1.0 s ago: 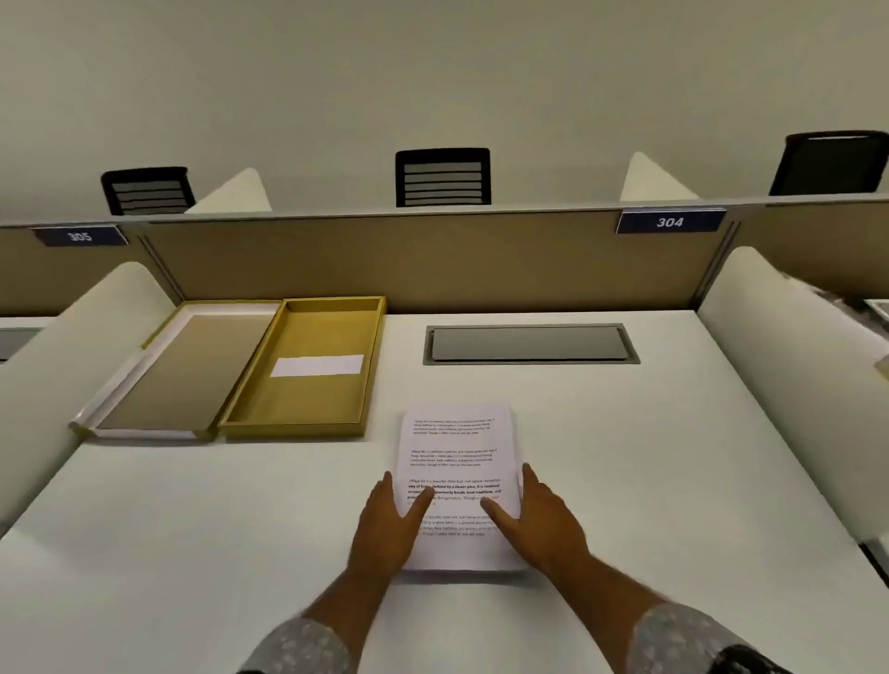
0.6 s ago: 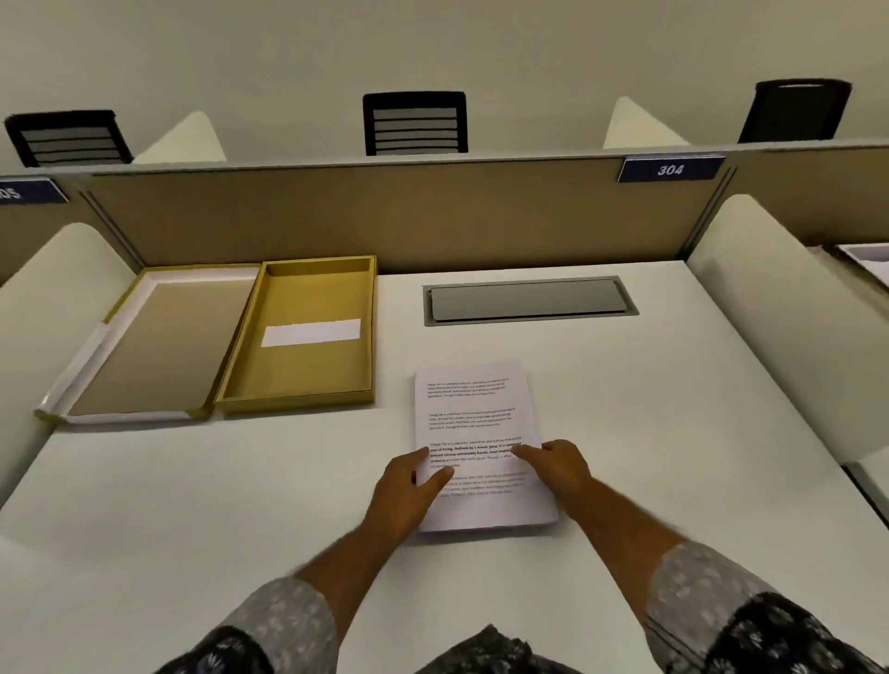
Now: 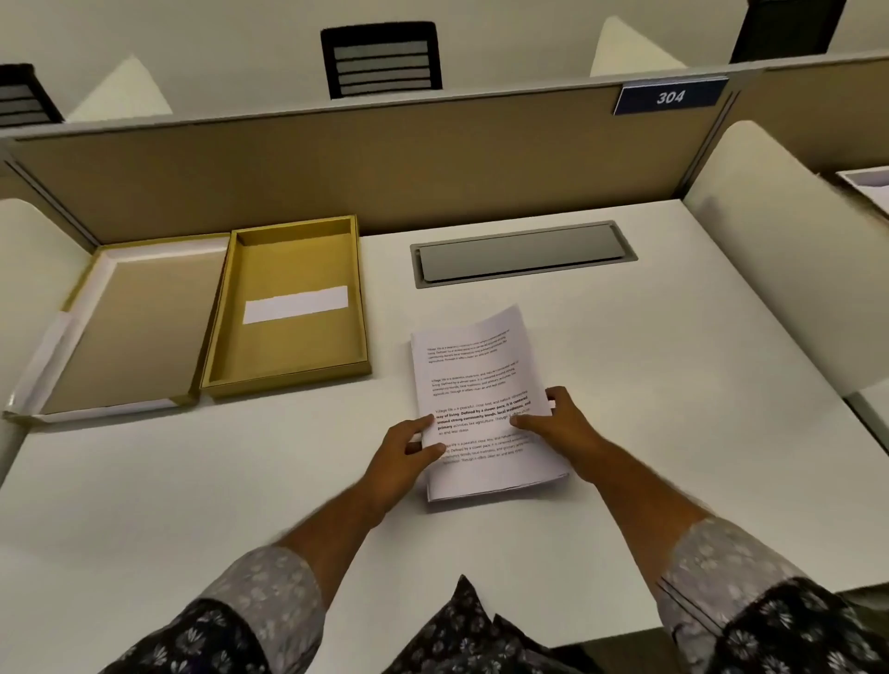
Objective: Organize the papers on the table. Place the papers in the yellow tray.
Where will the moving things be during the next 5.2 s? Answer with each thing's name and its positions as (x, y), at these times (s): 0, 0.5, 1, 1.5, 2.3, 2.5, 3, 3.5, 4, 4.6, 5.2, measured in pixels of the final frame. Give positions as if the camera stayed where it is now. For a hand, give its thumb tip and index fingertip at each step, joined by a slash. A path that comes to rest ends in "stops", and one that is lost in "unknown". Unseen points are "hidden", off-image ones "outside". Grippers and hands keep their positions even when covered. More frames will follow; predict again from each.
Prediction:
stack of printed papers: (481, 400) (547, 393) (644, 377) (725, 376) (540, 377) (461, 366) (135, 286) (140, 249) (151, 241) (157, 241) (174, 237)
left hand: (440, 448)/(430, 418) (458, 451)/(429, 417) (455, 412)/(441, 398) (491, 408)/(474, 389) (477, 440)/(475, 413) (448, 441)/(441, 414) (296, 391)/(295, 363) (258, 330)/(253, 326) (254, 326)/(243, 317) (255, 330)/(246, 307) (269, 310)/(252, 276)
right hand: (510, 419)/(535, 399) (530, 428)/(527, 409) (558, 420)/(547, 387) (572, 418)/(565, 391) (557, 431)/(545, 416) (527, 437)/(525, 407) (366, 402)/(375, 367) (324, 332)/(325, 312) (321, 316)/(342, 292) (325, 319)/(343, 293) (333, 315)/(348, 286)

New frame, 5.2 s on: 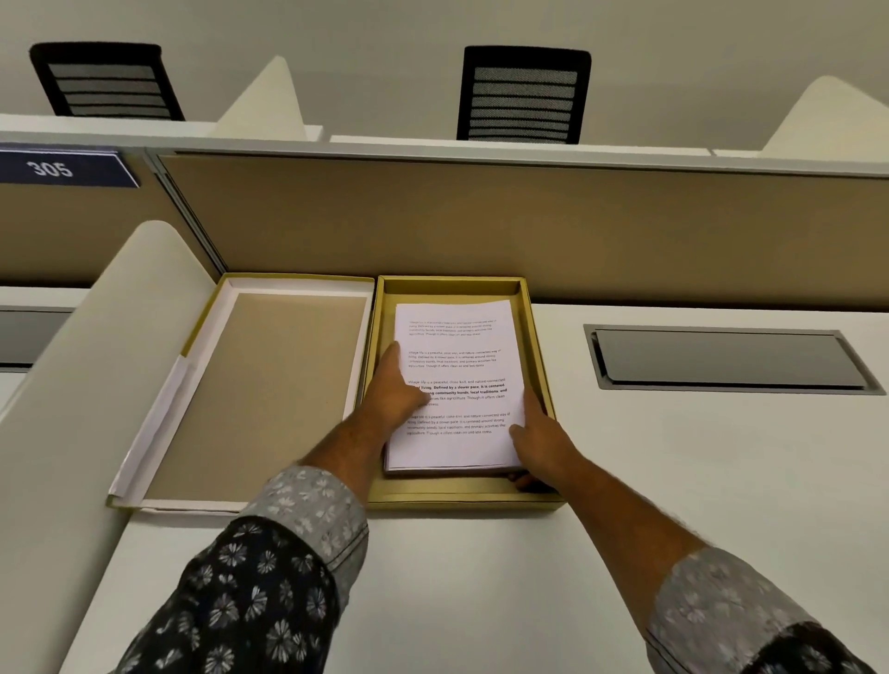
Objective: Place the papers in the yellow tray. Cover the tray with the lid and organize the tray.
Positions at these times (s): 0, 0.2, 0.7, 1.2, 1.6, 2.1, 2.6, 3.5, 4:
stack of printed papers: (456, 382) (458, 378) (455, 459) (455, 459) (455, 459) hidden hidden hidden hidden
yellow box lid with white panel: (258, 391) (258, 391) (258, 391) (254, 397) (407, 380) (465, 415) (461, 384) (458, 400) (458, 397)
yellow tray: (457, 389) (457, 389) (457, 389) (457, 389) (457, 389) (457, 389) (457, 389) (457, 389) (462, 532)
left hand: (428, 398)/(408, 346) (427, 398)/(403, 345) (305, 473)/(287, 461) (253, 506)/(185, 504) (410, 540)/(394, 496) (405, 533)/(361, 488) (403, 471)/(372, 426) (430, 394)/(381, 360) (409, 433)/(370, 383)
right hand: (512, 421)/(527, 381) (511, 420)/(525, 381) (501, 428)/(531, 402) (393, 509)/(415, 472) (538, 432)/(498, 441) (577, 525)/(568, 528) (553, 479)/(562, 472) (519, 396)/(534, 360) (526, 441)/(551, 391)

